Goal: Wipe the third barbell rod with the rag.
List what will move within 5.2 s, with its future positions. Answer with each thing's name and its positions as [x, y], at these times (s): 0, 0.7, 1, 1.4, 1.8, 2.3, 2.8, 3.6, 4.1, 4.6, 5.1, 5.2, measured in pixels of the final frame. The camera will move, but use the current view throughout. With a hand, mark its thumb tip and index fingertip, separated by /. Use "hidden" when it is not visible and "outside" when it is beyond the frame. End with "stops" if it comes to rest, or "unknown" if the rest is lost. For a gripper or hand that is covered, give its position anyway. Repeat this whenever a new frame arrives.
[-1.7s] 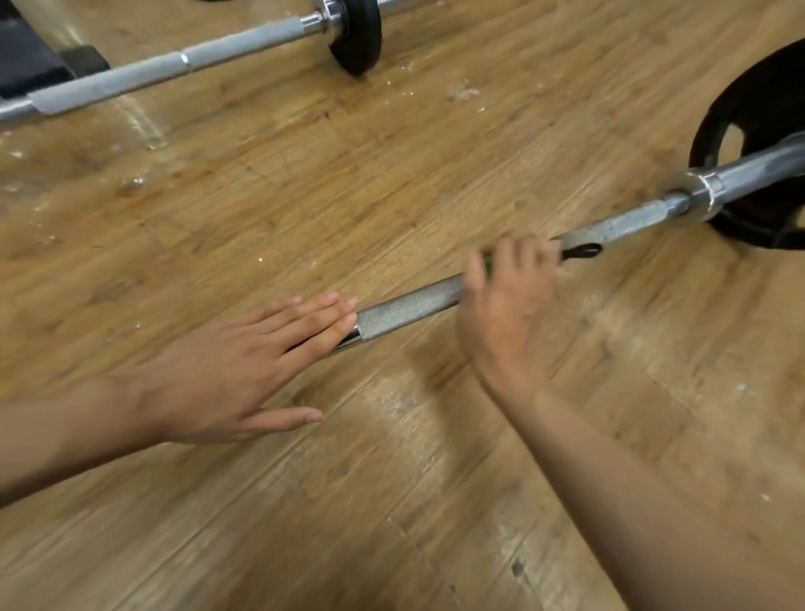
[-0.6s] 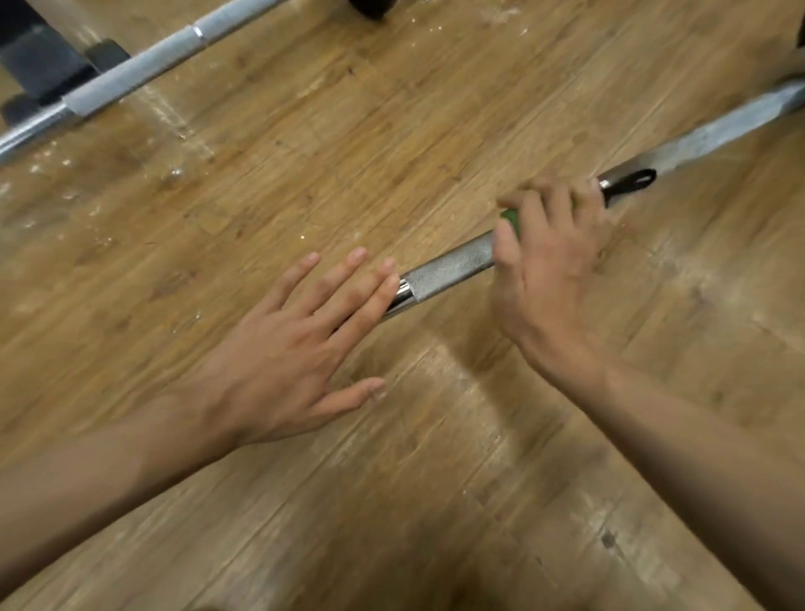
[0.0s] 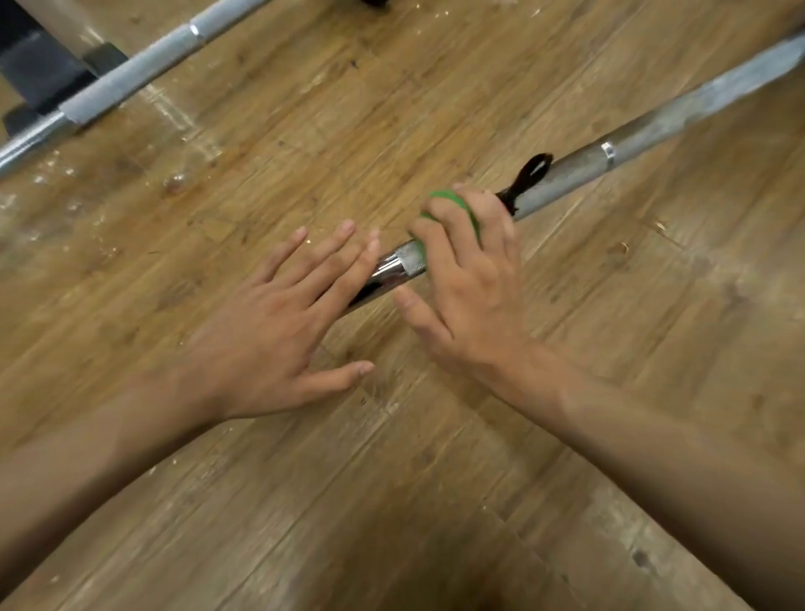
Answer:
green rag with black loop: [450, 217] [544, 201] [424, 300] [526, 306] [657, 292] [669, 229] [613, 176] [390, 185] [446, 153] [438, 218] [490, 297] [481, 330]
steel barbell with large black plate: [409, 261] [449, 243] [504, 261] [465, 347] [528, 357] [518, 325] [476, 261] [453, 154] [388, 191] [389, 252] [446, 334] [449, 356]
left hand: [374, 354]/[369, 237] [380, 381]/[373, 247] [392, 413]/[381, 293] [424, 474]/[412, 343] [431, 491]/[434, 374] [416, 456]/[418, 344] [384, 390]/[382, 275] [343, 299]/[339, 183] [344, 300]/[341, 184] [378, 364]/[365, 231] [427, 484]/[409, 329] [435, 501]/[419, 348]
right hand: [402, 260]/[425, 224] [528, 189]/[532, 164] [394, 340]/[395, 280] [487, 310]/[489, 298] [684, 245]/[648, 253] [659, 235]/[663, 200] [596, 176]/[614, 133] [349, 229]/[388, 151] [401, 152]/[418, 118] [403, 213]/[423, 211] [449, 304]/[467, 292] [453, 352]/[458, 310]

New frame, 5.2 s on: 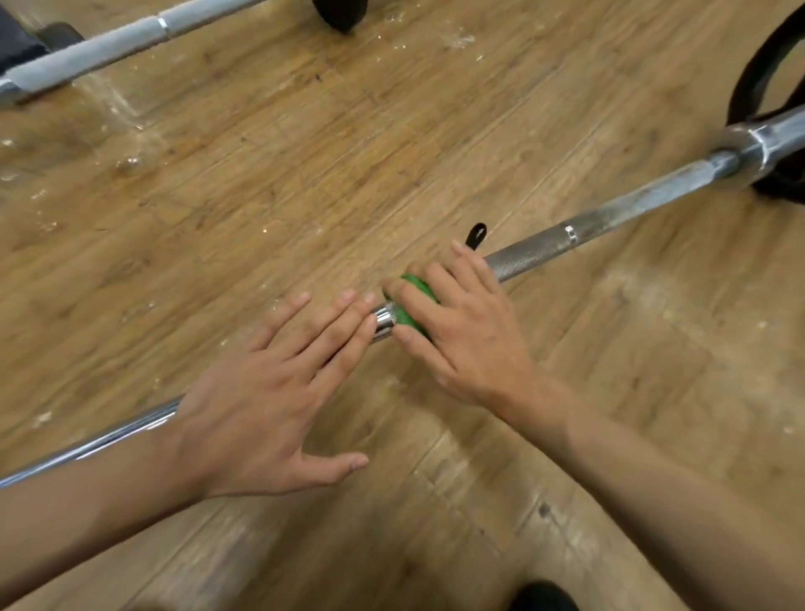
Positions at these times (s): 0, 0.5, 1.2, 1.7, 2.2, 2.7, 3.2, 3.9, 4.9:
green rag with black loop: [415, 300] [435, 388] [577, 343] [580, 307] [541, 278] [443, 276] [381, 244] [415, 203] [527, 157]
steel barbell with large black plate: [387, 320] [512, 341] [490, 395] [476, 360] [445, 326] [400, 293] [354, 258] [359, 220] [505, 175]
left hand: [369, 443]/[362, 314] [408, 555]/[400, 399] [413, 556]/[416, 426] [397, 505]/[397, 386] [378, 454]/[379, 344] [353, 405]/[351, 293] [333, 348]/[333, 241] [322, 319]/[321, 218] [495, 239]/[477, 149]
right hand: [390, 313]/[398, 286] [418, 409]/[417, 359] [587, 325]/[565, 306] [589, 277]/[573, 272] [533, 290]/[534, 236] [431, 291]/[429, 230] [371, 278]/[376, 214] [411, 223]/[403, 164] [514, 169]/[510, 149]

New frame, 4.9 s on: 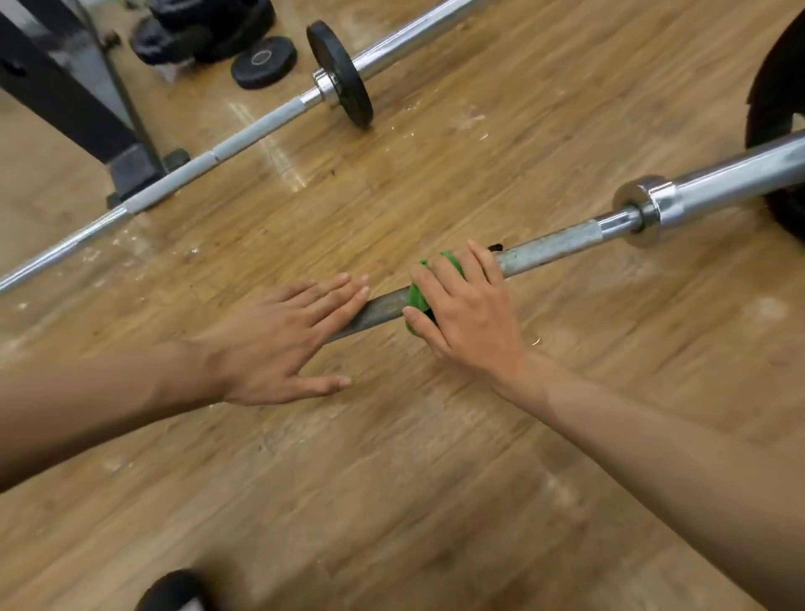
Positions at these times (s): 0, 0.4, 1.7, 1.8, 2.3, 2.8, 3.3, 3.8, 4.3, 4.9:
green rag with black loop: [434, 280] [468, 280] [560, 250] [568, 238] [534, 255] [433, 316] [444, 326] [481, 290] [501, 236] [435, 237]
steel barbell with large black plate: [384, 309] [428, 286] [434, 290] [436, 292] [442, 300] [504, 290] [424, 332] [439, 317] [436, 281] [403, 267]
left hand: [352, 375]/[364, 282] [407, 357]/[414, 265] [404, 341]/[404, 268] [406, 345]/[406, 268] [413, 362]/[410, 277] [422, 387]/[411, 291] [424, 398]/[412, 301] [422, 381]/[415, 289] [417, 331]/[402, 257] [397, 272]/[390, 239]
right hand: [405, 298]/[427, 267] [454, 302]/[461, 244] [540, 249]/[570, 221] [537, 235]/[574, 225] [491, 252]/[534, 253] [396, 338]/[439, 299] [416, 348]/[450, 300] [426, 308]/[468, 296] [458, 246]/[485, 242] [404, 271]/[418, 233]

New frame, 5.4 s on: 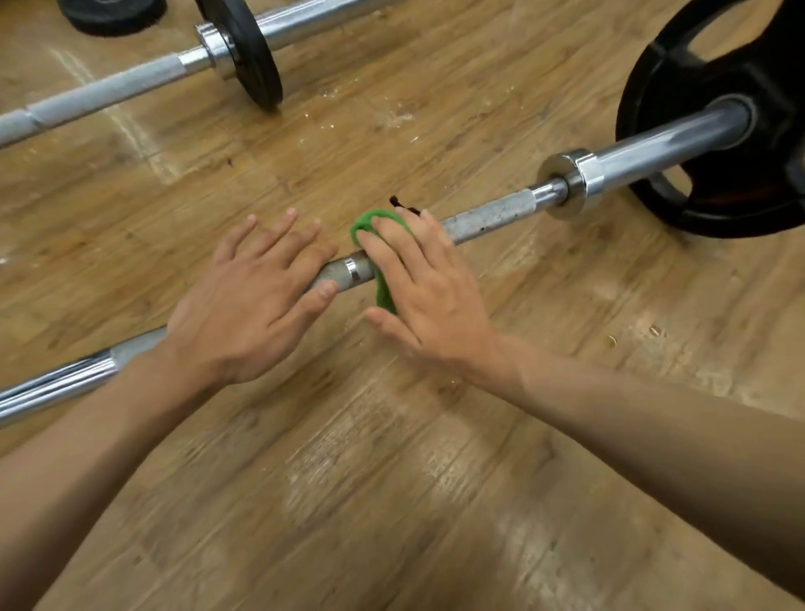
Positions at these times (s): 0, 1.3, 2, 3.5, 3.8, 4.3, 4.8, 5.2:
green rag with black loop: [382, 252] [467, 148] [392, 258] [610, 157] [584, 173] [596, 159] [572, 157] [570, 159]
steel barbell with large black plate: [350, 271] [342, 216] [357, 279] [550, 212] [545, 218] [533, 218] [535, 219] [529, 223]
left hand: [334, 274]/[328, 244] [313, 221]/[318, 202] [354, 310]/[334, 259] [561, 198]/[506, 126] [608, 168]/[541, 103] [572, 226]/[523, 160] [566, 246]/[531, 181] [560, 251]/[512, 194]
right hand: [359, 297]/[368, 230] [447, 150]/[465, 143] [355, 295]/[378, 247] [591, 159]/[602, 144] [571, 176]/[564, 144] [596, 183]/[567, 155] [559, 157]/[554, 142] [557, 178]/[546, 162]

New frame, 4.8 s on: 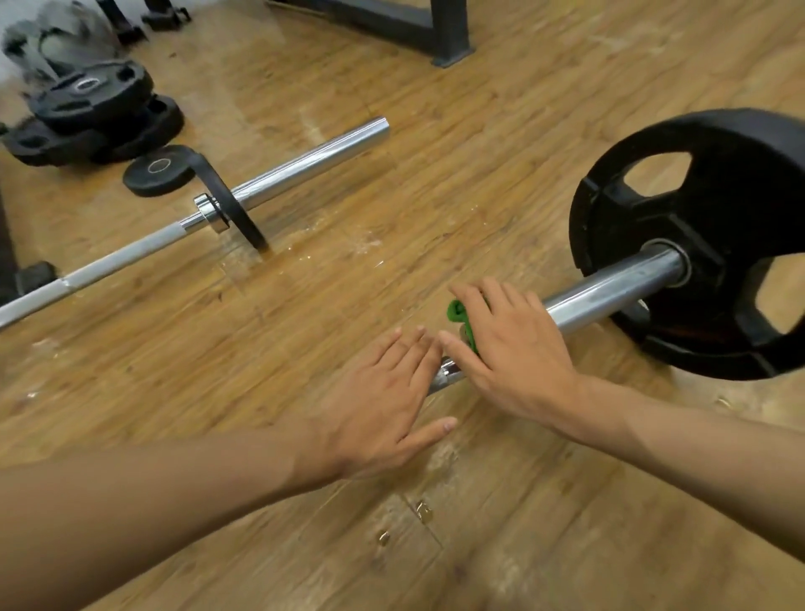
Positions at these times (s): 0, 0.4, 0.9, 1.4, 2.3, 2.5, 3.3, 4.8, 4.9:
green rag with black loop: [465, 317] [466, 318] [467, 321] [469, 323] [514, 349] [485, 379] [497, 392] [593, 308] [594, 299]
steel barbell with large black plate: [434, 378] [436, 376] [440, 375] [440, 374] [463, 411] [475, 434] [488, 451] [450, 387] [446, 380]
left hand: [457, 412]/[437, 334] [458, 412]/[426, 343] [454, 397]/[422, 347] [449, 387]/[421, 350] [482, 459]/[444, 376] [498, 487]/[458, 391] [507, 498]/[463, 409] [473, 422]/[434, 367] [469, 417]/[429, 362]
right hand: [441, 326]/[457, 297] [442, 345]/[455, 314] [443, 312]/[458, 324] [453, 341]/[461, 322] [481, 379]/[490, 361] [460, 361]/[486, 379] [465, 368]/[505, 399] [566, 337]/[572, 284] [546, 325]/[555, 282]

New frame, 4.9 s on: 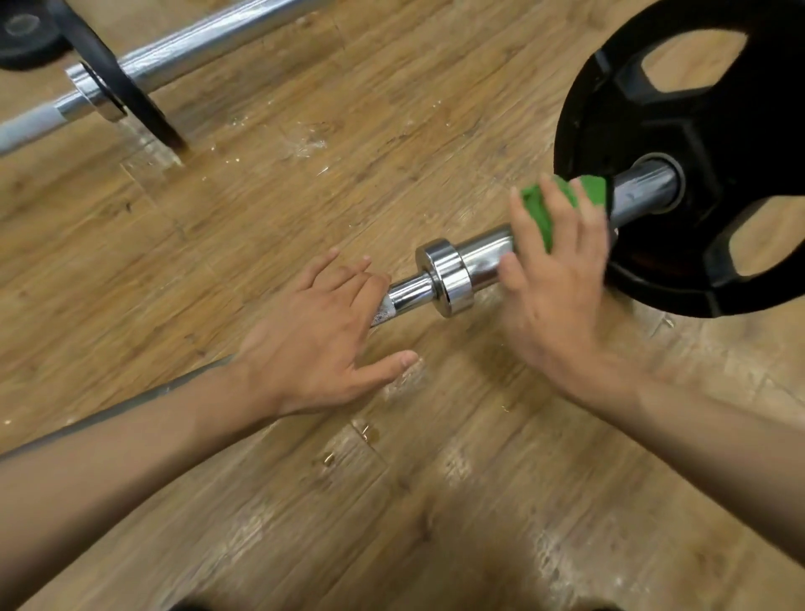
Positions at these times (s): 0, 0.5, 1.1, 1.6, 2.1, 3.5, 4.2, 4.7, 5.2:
green rag with black loop: [560, 208] [458, 192] [508, 168] [470, 170] [453, 212] [432, 294] [484, 380] [486, 390] [490, 377]
steel barbell with large black plate: [390, 302] [367, 265] [358, 240] [365, 246] [374, 269] [417, 346] [474, 427] [475, 434] [467, 417]
left hand: [412, 342]/[373, 283] [392, 300]/[354, 251] [384, 271]/[348, 228] [393, 286]/[355, 231] [405, 314]/[362, 252] [455, 439]/[399, 306] [431, 534]/[456, 393] [443, 556]/[467, 407] [438, 528]/[465, 392]
right hand: [502, 238]/[518, 189] [417, 229]/[432, 186] [504, 153]/[521, 115] [438, 186]/[459, 158] [427, 223]/[441, 194] [395, 272]/[434, 291] [458, 367]/[473, 372] [455, 366]/[469, 378] [479, 402]/[467, 355]

